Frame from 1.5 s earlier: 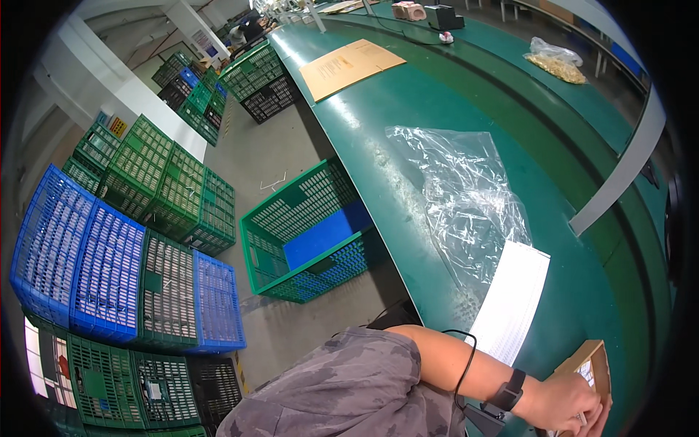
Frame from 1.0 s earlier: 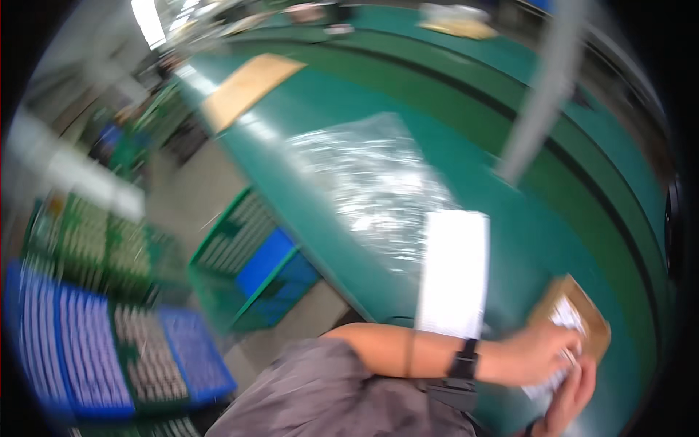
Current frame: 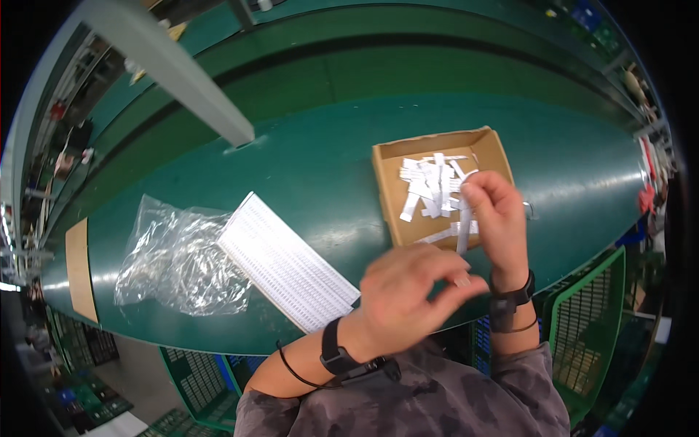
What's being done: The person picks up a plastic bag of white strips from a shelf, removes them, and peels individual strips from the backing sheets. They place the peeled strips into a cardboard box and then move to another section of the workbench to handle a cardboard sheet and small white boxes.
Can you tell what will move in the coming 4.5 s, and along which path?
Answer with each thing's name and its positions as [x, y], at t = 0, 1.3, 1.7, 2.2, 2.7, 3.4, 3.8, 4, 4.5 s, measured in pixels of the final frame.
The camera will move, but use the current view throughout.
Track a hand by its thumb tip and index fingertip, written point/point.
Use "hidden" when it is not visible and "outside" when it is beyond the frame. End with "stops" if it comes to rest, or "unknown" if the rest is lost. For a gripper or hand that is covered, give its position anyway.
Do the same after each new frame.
white printed label sheet: [288, 263] [279, 268] [277, 288] [291, 286] [296, 290] [306, 288] [316, 276] [359, 272] [383, 246]
thin white paper strip: hidden hidden hidden hidden [204, 200] [184, 247] [233, 212] [241, 190] [354, 186]
left hand: [471, 279]/[456, 262] [221, 229]/[220, 223] [218, 234]/[218, 224] [244, 247]/[253, 230] [205, 229]/[220, 225] [194, 261]/[210, 259] [236, 244]/[248, 239] [240, 214]/[252, 204] [296, 260]/[327, 244]
right hand: [465, 188]/[462, 190] [325, 301]/[324, 258] [261, 261]/[265, 200] [269, 258]/[267, 245] [286, 261]/[284, 252] [317, 249]/[315, 240] [348, 233]/[336, 224] [398, 238]/[375, 215] [427, 206]/[399, 181]

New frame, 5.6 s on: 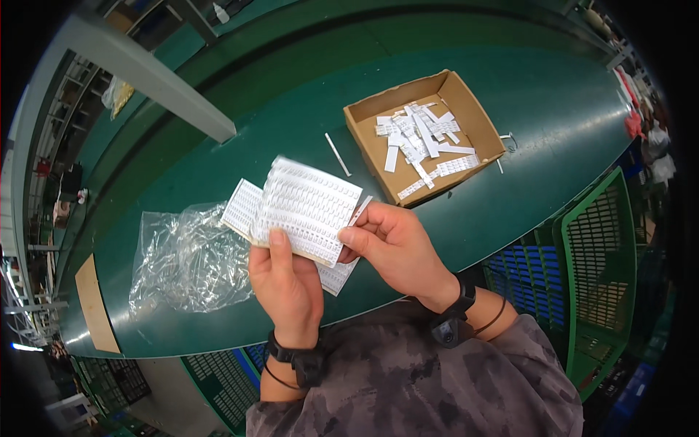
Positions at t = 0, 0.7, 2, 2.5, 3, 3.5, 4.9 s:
white printed label sheet: [308, 211] [272, 201] [314, 208] [283, 252] [271, 262] [280, 270] [245, 205]
thin white paper strip: hidden [365, 119] hidden [335, 178] [370, 184] [294, 225] [570, 156]
left hand: [272, 232]/[276, 207] [285, 207]/[263, 200] [268, 232]/[266, 214] [248, 252]/[239, 247] [175, 260]/[167, 251] [262, 270]/[247, 261] [78, 240]/[85, 215]
right hand: [345, 231]/[335, 231] [341, 130]/[343, 138] [288, 211]/[289, 208] [319, 212]/[325, 214] [385, 196]/[358, 170] [310, 251]/[305, 244] [568, 155]/[565, 158]

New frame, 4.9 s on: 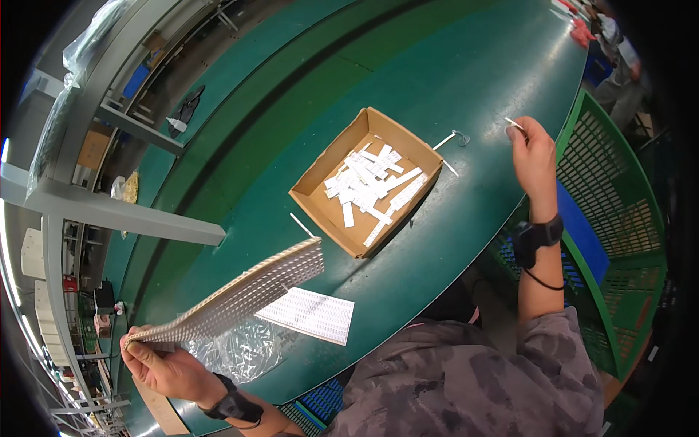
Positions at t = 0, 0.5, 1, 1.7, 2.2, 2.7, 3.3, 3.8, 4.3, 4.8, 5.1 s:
white printed label sheet: [240, 297] [252, 289] [267, 307] [341, 232] [365, 203] [354, 208] [362, 209] [370, 197] [363, 215] [367, 192] [361, 190]
thin white paper strip: [513, 123] [430, 133] hidden hidden hidden hidden hidden hidden hidden hidden hidden
left hand: [132, 349]/[131, 332] [188, 318]/[187, 304] [240, 290]/[232, 281] [299, 201]/[302, 188] [318, 227]/[297, 231] [334, 184]/[334, 188] [305, 176]/[314, 179] [321, 237]/[302, 235] [336, 184]/[336, 187] [247, 205]/[258, 199] [319, 161]/[335, 164]
right hand: [511, 124]/[511, 127] [473, 115]/[475, 100] [250, 281]/[248, 274] [322, 182]/[310, 179] [350, 165]/[348, 169] [346, 167]/[338, 166] [344, 168]/[337, 168] [351, 161]/[354, 163] [344, 178]/[339, 173] [344, 153]/[341, 155] [348, 156]/[330, 148]

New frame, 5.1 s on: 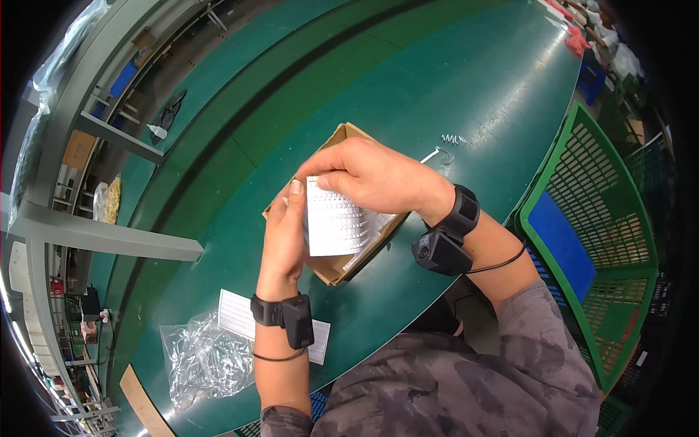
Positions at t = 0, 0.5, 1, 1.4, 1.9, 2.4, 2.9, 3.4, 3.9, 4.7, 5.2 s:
white printed label sheet: [334, 219] [333, 224] [354, 213] [346, 235] [348, 230] [347, 231] [345, 218] [346, 229] [349, 219] [347, 223] [360, 204]
left hand: [292, 183]/[310, 185] [307, 204]/[300, 196] [285, 243]/[278, 236] [316, 210]/[314, 196] [311, 236]/[299, 234] [305, 203]/[313, 200] [240, 214]/[248, 207] [310, 223]/[305, 224] [294, 193]/[295, 186] [306, 191]/[304, 181] [289, 244]/[285, 233]
right hand: [321, 182]/[302, 172] [320, 194]/[317, 190] [326, 186]/[328, 185] [317, 199]/[318, 186] [330, 192]/[330, 185] [327, 202]/[326, 193] [328, 182]/[321, 179] [330, 191]/[330, 191] [334, 188]/[329, 181] [329, 188]/[327, 181] [337, 172]/[340, 174]

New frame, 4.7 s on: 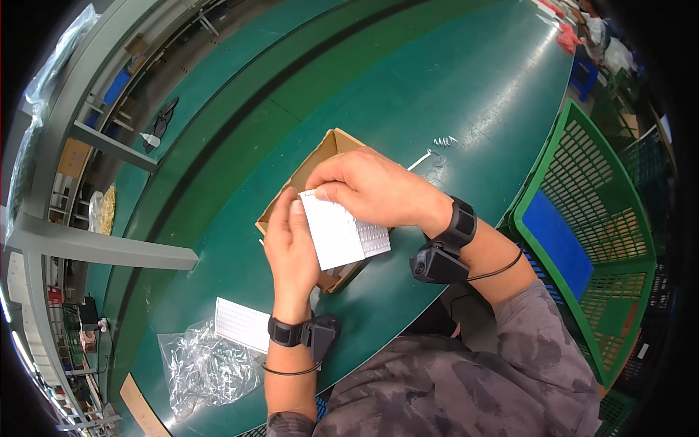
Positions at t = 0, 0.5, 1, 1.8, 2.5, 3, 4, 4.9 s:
white printed label sheet: [339, 229] [351, 210] [346, 233] [348, 230] [356, 198] [364, 177] [374, 180] [352, 210]
left hand: [298, 198]/[296, 189] [280, 254]/[276, 243] [309, 210]/[305, 205] [316, 205]/[311, 202] [329, 186]/[334, 196] [337, 182]/[338, 196] [330, 181]/[324, 180] [325, 203]/[315, 192]
right hand: [319, 195]/[317, 188] [328, 179]/[332, 180] [324, 195]/[320, 193] [330, 194]/[324, 191] [347, 161]/[343, 167] [361, 136]/[362, 147] [368, 134]/[361, 136] [344, 177]/[335, 176]

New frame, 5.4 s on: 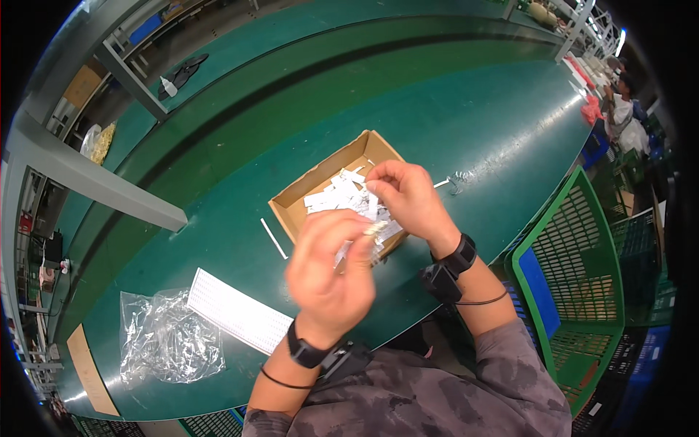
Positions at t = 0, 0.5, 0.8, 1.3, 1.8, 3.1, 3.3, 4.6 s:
white printed label sheet: [372, 204] [352, 218] [361, 214] hidden hidden hidden hidden hidden
white printed label sheet: [240, 311] [240, 311] [240, 311] [240, 311] [241, 312] [213, 329] [225, 326] [299, 329]
thin white paper strip: [273, 238] [273, 238] [273, 238] [273, 238] [273, 238] [263, 233] [287, 285] [426, 210]
left hand: [360, 226]/[354, 219] [346, 204]/[343, 200] [342, 211]/[337, 208] [318, 252]/[282, 226] [226, 341]/[215, 329] [164, 327]/[169, 314] [163, 320]/[164, 307] [290, 325]/[268, 303]
right hand: [373, 184]/[371, 184] [359, 193]/[356, 194] [359, 191]/[354, 195] [365, 183]/[363, 169] [290, 357]/[267, 323] [278, 282]/[275, 248] [316, 340]/[309, 298] [283, 311]/[283, 312]

